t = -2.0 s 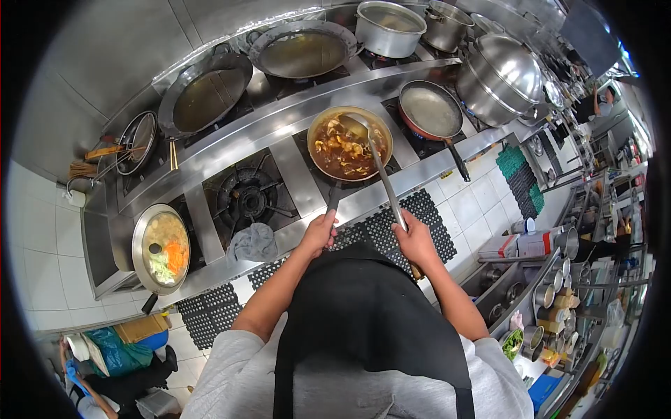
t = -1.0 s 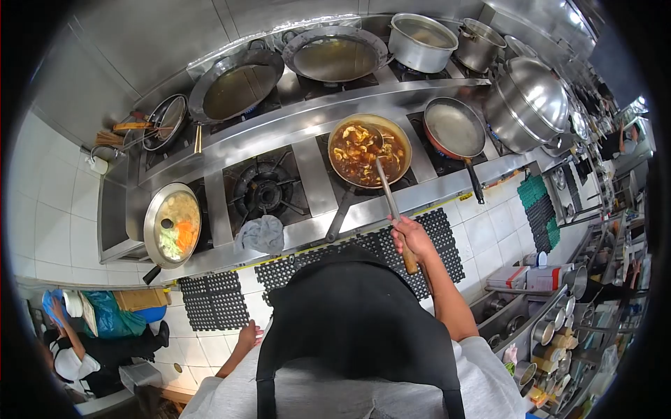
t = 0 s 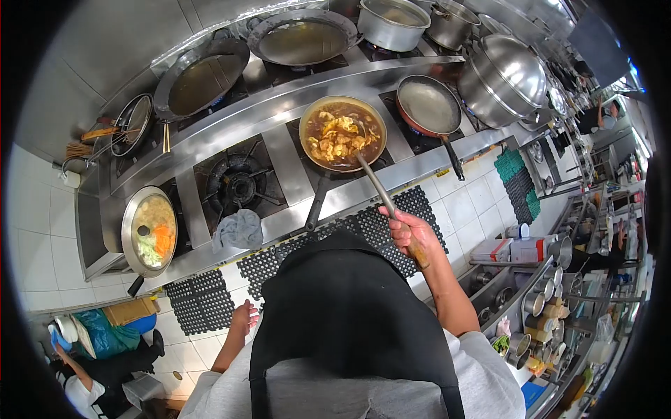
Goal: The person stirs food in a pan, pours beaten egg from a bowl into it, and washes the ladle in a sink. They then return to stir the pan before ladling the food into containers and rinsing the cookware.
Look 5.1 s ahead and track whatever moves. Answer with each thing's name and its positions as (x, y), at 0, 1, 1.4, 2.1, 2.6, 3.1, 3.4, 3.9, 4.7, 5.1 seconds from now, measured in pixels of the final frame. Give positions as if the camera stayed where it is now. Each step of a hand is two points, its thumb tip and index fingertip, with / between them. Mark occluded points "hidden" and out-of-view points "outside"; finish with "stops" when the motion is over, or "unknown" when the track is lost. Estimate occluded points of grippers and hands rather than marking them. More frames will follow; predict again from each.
long steel ladle with wooden grip: (379, 189) (396, 172) (397, 177) (371, 187) (390, 163) (398, 166) (385, 186) (389, 188) (391, 181) (386, 188)
left hand: (249, 299)/(254, 305) (247, 293)/(253, 297) (249, 298)/(255, 303) (252, 296)/(257, 300) (253, 296)/(260, 300) (256, 300)/(262, 307) (258, 297)/(262, 302) (253, 285)/(258, 291) (252, 301)/(258, 304) (254, 305)/(259, 309)
right hand: (398, 212)/(382, 210) (403, 196)/(403, 197) (410, 197)/(406, 202) (378, 218)/(375, 218) (401, 194)/(407, 182) (411, 183)/(407, 188) (399, 199)/(387, 204) (400, 206)/(391, 208) (400, 209)/(401, 214) (404, 206)/(392, 211)

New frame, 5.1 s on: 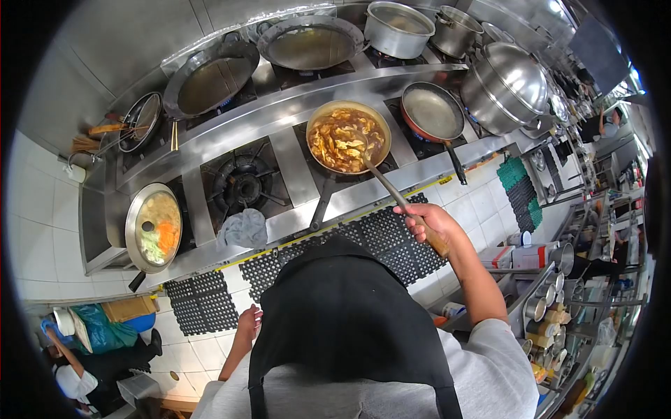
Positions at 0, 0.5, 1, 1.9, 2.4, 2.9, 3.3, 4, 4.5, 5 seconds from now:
long steel ladle with wooden grip: (390, 189) (392, 185) (403, 166) (398, 186) (394, 178) (368, 182) (363, 184) (388, 177) (389, 174) (386, 171)
left hand: (255, 304)/(261, 309) (253, 299)/(260, 302) (256, 295)/(264, 298) (261, 299)/(269, 302) (260, 298)/(266, 303) (253, 301)/(257, 307) (258, 306)/(261, 310) (289, 238)/(296, 240) (302, 230)/(312, 238) (295, 236)/(305, 246)
right hand: (407, 206)/(396, 212) (414, 198)/(396, 202) (413, 200)/(412, 201) (414, 199)/(403, 207) (397, 212)/(399, 208) (366, 205)/(363, 206) (372, 197)/(359, 198) (398, 191)/(388, 193) (393, 211)/(389, 206) (403, 209)/(390, 204)

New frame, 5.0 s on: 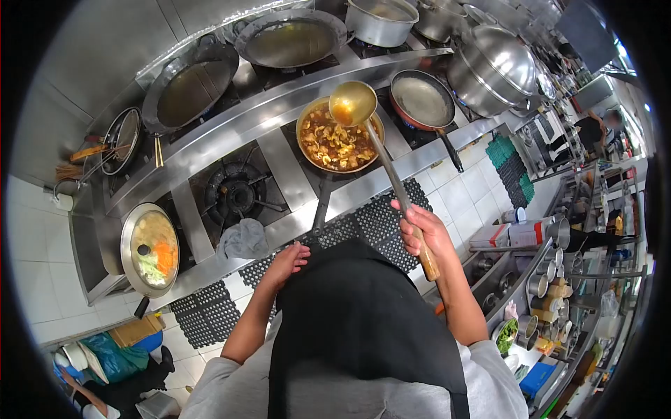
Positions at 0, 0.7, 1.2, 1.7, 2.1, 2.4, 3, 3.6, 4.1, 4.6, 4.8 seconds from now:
long steel ladle with wooden grip: (389, 171) (402, 156) (380, 196) (391, 191) (387, 205) (394, 206) (395, 206) (391, 206) (398, 198) (357, 192) (356, 207)
left hand: (297, 243)/(307, 250) (301, 213)/(316, 222) (332, 244)/(333, 252) (336, 216)/(339, 220) (334, 216)/(333, 221) (336, 215)/(333, 219) (338, 215)/(335, 220) (336, 214)/(334, 219) (307, 198)/(327, 211) (337, 198)/(334, 202) (325, 209)/(325, 210)
right hand: (410, 209)/(395, 205) (414, 215)/(410, 198) (402, 239)/(401, 222) (399, 236)/(403, 219) (392, 249)/(395, 233) (398, 248)/(401, 232) (398, 246)/(403, 230) (395, 247)/(400, 231) (406, 237)/(409, 224) (360, 222)/(352, 218) (350, 233)/(346, 231)

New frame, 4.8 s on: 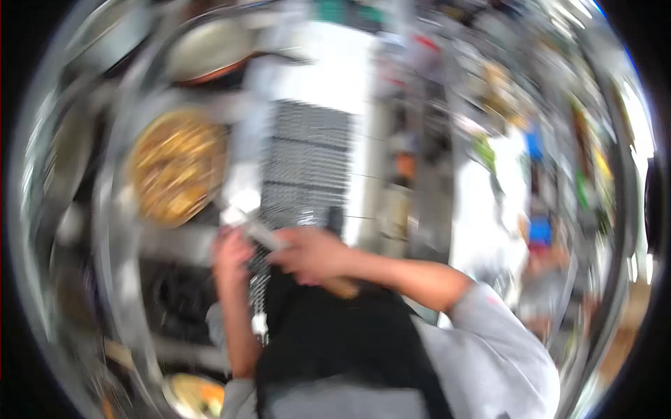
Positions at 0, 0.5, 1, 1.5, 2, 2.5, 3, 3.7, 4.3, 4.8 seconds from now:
gold frying pan with black handle: (178, 166) (187, 161) (246, 174) (400, 185) (479, 215) (501, 217) (510, 228) (505, 214) (493, 195) (491, 196)
long steel ladle with wooden grip: (252, 226) (275, 208) (314, 209) (441, 253) (508, 286) (527, 274) (535, 284) (542, 286) (522, 281) (514, 276)
left hand: (236, 234)/(237, 234) (230, 239)/(230, 236) (292, 280)/(281, 274) (398, 291)/(390, 284) (457, 291)/(456, 282) (478, 266)/(477, 256) (491, 263)/(492, 256) (495, 261)/(496, 253) (489, 253)/(490, 243) (488, 251)/(490, 242)
right hand: (275, 258)/(270, 253) (301, 245)/(299, 222) (360, 269)/(352, 245) (464, 303)/(454, 291) (519, 312)/(504, 312) (536, 306)/(522, 302) (538, 314)/(528, 307) (543, 311)/(537, 302) (520, 298)/(513, 292) (506, 295)/(503, 288)

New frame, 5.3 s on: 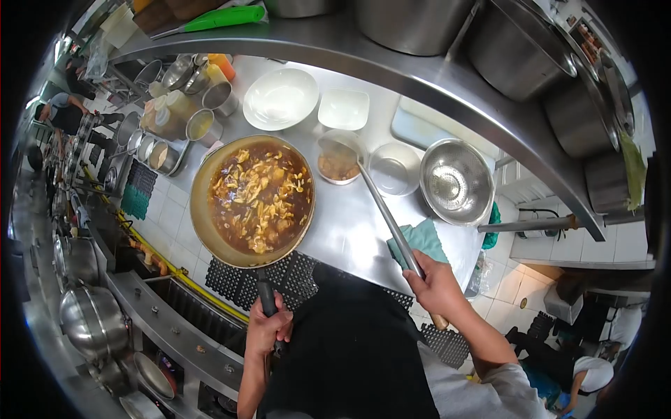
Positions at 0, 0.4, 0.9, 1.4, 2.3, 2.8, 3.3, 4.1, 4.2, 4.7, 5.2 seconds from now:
gold frying pan with black handle: (253, 201) (254, 193) (256, 186) (256, 187) (282, 188) (278, 190) (273, 189) (239, 188) (240, 187) (242, 186) (248, 184)
long steel ladle with wooden grip: (388, 218) (397, 195) (391, 209) (392, 204) (366, 267) (364, 252) (388, 222) (413, 187) stops
left hand: (290, 315)/(278, 305) (292, 308)/(279, 297) (293, 300)/(282, 289) (293, 299)/(281, 290) (311, 301)/(299, 296) (307, 303)/(296, 295) (303, 301)/(294, 293) (280, 304)/(269, 293) (281, 305)/(270, 294) stops
right hand: (408, 275)/(409, 256) (424, 276)/(421, 249) (419, 269)/(420, 248) (423, 284)/(422, 258) (424, 324)/(406, 318) (438, 318)/(412, 314) (462, 283)/(423, 282) (473, 234)/(439, 236) (476, 231)/(442, 231) stops

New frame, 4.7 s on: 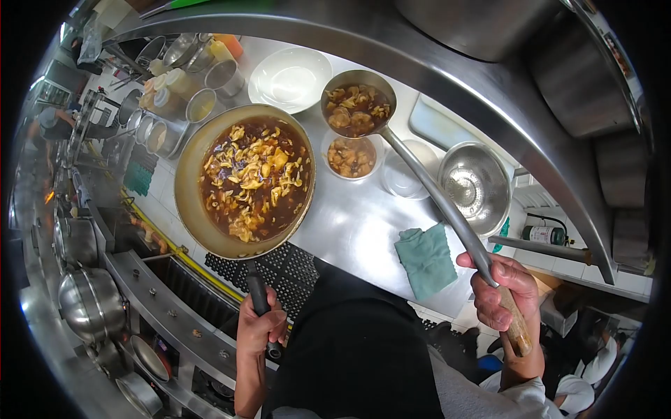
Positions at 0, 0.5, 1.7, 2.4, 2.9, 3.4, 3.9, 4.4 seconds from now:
gold frying pan with black handle: (244, 181) (250, 180) (254, 193) (272, 194) (271, 205) (253, 210) (255, 210) (276, 205)
long steel ladle with wooden grip: (439, 198) (442, 200) (408, 219) (356, 274) (363, 295) (411, 239) (380, 249) (375, 300)
left hand: (283, 315)/(271, 302) (287, 312)/(276, 300) (287, 316)/(276, 306) (302, 316)/(290, 309) (300, 322)/(289, 312) (288, 323)/(279, 314) (289, 324)/(278, 316) (300, 323)/(289, 314)
right hand: (501, 264)/(464, 257) (501, 263)/(465, 257) (428, 282)/(424, 259) (411, 360)/(402, 334) (428, 354)/(396, 346) (436, 304)/(420, 287) (405, 324)/(403, 295) (432, 343)/(396, 339)

